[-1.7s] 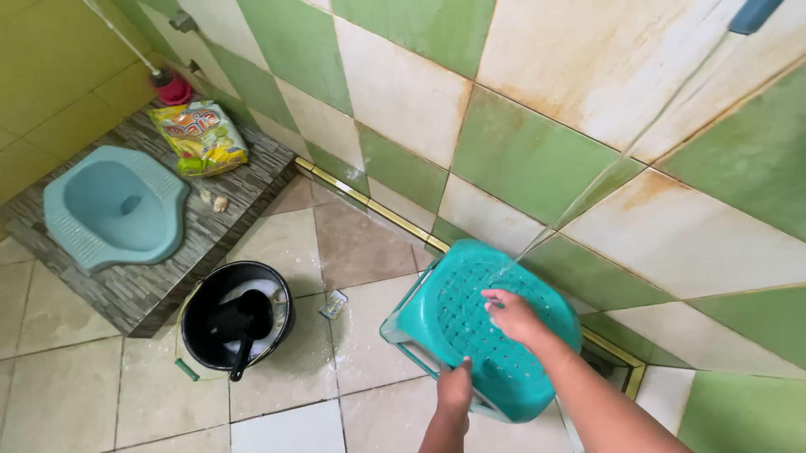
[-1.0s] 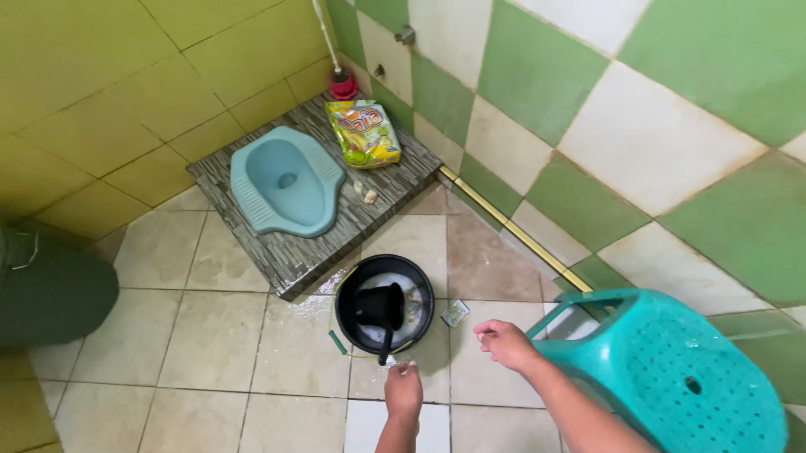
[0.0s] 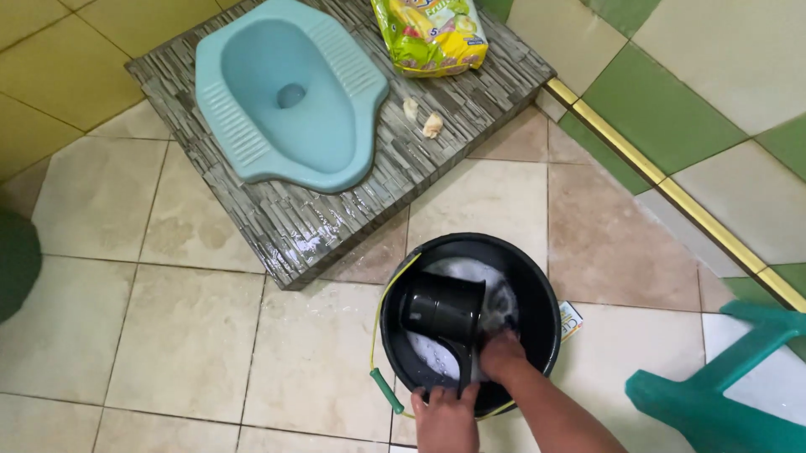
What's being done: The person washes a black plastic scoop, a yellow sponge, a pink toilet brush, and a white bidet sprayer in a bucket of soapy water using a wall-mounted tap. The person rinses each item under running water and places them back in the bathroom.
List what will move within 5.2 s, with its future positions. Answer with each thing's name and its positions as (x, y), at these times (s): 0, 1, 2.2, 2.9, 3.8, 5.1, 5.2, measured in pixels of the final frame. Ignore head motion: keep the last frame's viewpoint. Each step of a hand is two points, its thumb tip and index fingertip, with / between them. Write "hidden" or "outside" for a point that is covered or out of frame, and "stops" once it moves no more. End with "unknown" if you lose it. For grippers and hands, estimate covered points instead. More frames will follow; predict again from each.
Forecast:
black bucket with yellow handle: (470, 325) (470, 325) (470, 325) (470, 325) (480, 301) hidden hidden
left hand: (469, 403)/(475, 386) outside unknown

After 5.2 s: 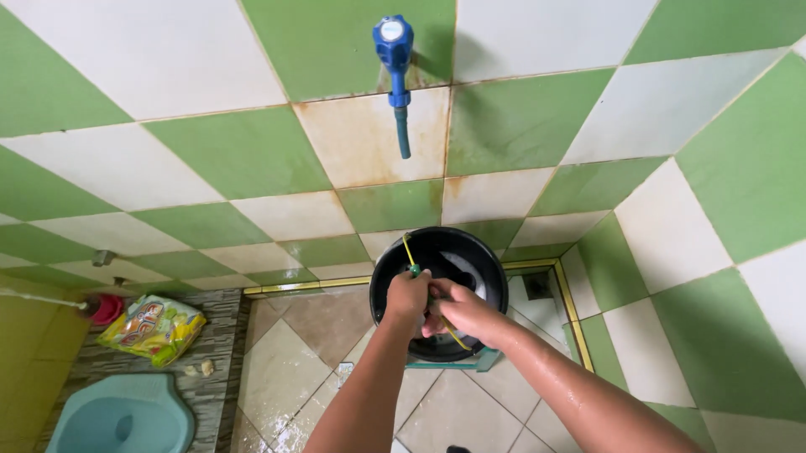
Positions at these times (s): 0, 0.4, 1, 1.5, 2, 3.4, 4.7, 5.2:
black plastic scoop: (443, 271) (437, 273) (424, 269) (384, 238) (394, 237) (405, 206) outside outside
blue tap knob: (393, 35) (393, 35) (393, 35) (393, 35) (397, 40) (391, 67) hidden hidden
left hand: (423, 274)/(427, 286) (358, 332)/(341, 312) (401, 293)/(412, 313) (376, 265)/(376, 263) (372, 251)/(374, 251) (364, 223)/(380, 231) outside outside
right hand: (427, 303)/(418, 294) (429, 288)/(431, 296) (453, 274)/(452, 276) (424, 256)/(418, 255) (383, 67)/(372, 29) (407, 67)/(391, 82) outside outside

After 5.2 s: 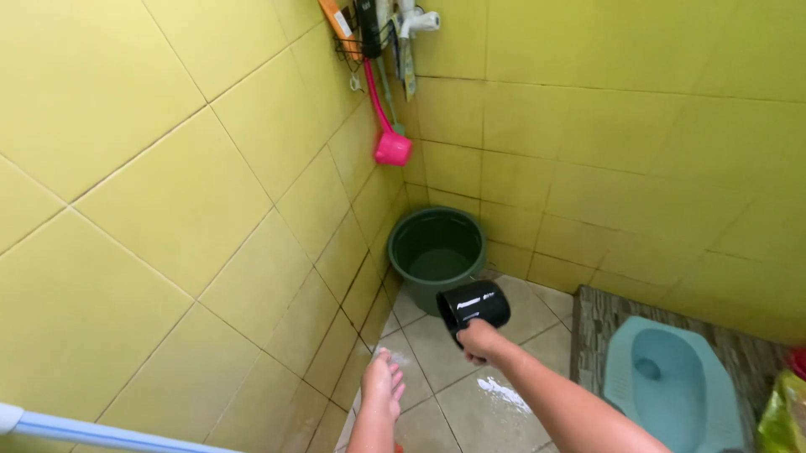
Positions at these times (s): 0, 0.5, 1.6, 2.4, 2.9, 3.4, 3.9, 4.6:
black plastic scoop: (475, 307) (443, 224) hidden hidden hidden hidden hidden hidden
left hand: (384, 351)/(389, 357) (405, 289)/(410, 297) outside outside outside outside unknown
right hand: (463, 336)/(465, 345) (422, 270)/(432, 273) outside unknown

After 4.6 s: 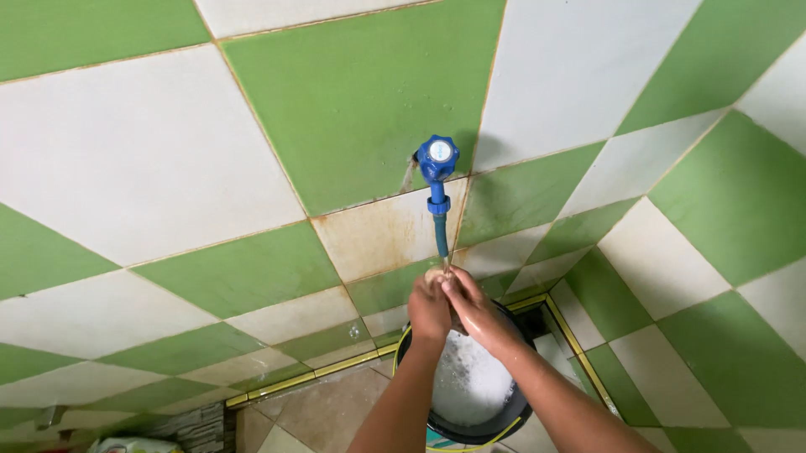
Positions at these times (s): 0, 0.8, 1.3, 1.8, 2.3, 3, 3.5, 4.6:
beige cloth: (440, 278) (447, 294) (474, 317) (467, 308) (462, 332) (456, 360) hidden (472, 360)
left hand: (446, 277)/(441, 284) (425, 266)/(431, 261) (438, 269)/(446, 280) (436, 285)/(436, 288) (439, 294)/(458, 302) (426, 354)/(431, 347) (462, 436)/(457, 435) (441, 381)/(454, 393)
right hand: (442, 278)/(440, 265) (447, 273)/(442, 293) (445, 186)/(422, 165) (421, 164)/(442, 148) (461, 295)/(464, 296) (472, 334)/(484, 343) (478, 413)/(478, 405) (472, 356)/(468, 342)

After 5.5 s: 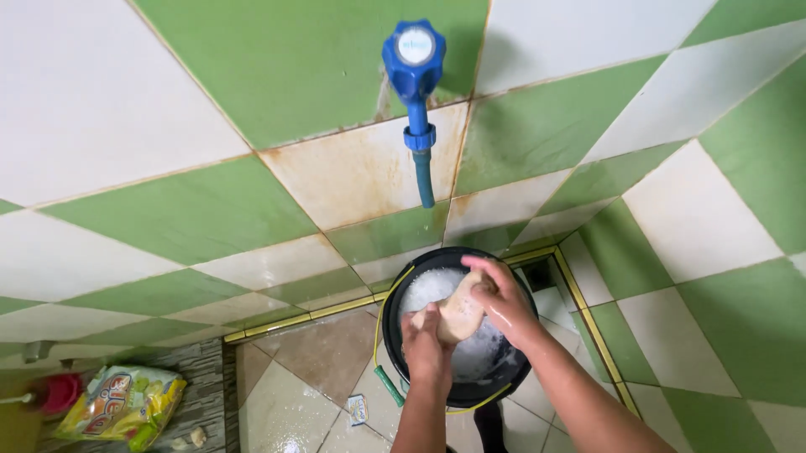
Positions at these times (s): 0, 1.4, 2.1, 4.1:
beige cloth: (456, 313) (464, 263) (449, 260) (436, 297)
left hand: (432, 303)/(428, 310) (454, 258)/(459, 274) (404, 265)/(395, 252) (422, 260)/(440, 275)
right hand: (473, 293)/(468, 256) (473, 253)/(470, 250) (487, 239)/(467, 220) (423, 284)/(428, 303)

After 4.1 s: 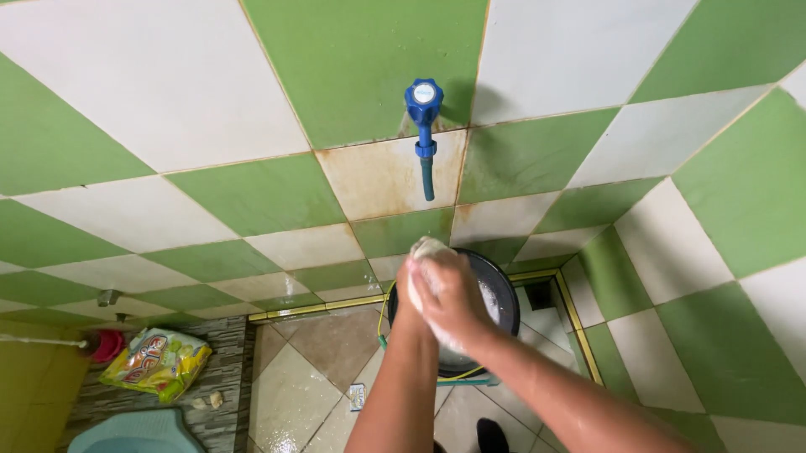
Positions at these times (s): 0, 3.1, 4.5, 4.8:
beige cloth: (429, 271) (446, 325) (464, 272) (449, 256)
left hand: (423, 248)/(437, 262) (436, 325)/(438, 322) (454, 260)/(463, 268) (444, 256)/(453, 261)
right hand: (417, 250)/(420, 265) (462, 312)/(461, 312) (464, 212)/(461, 231) (433, 245)/(439, 279)

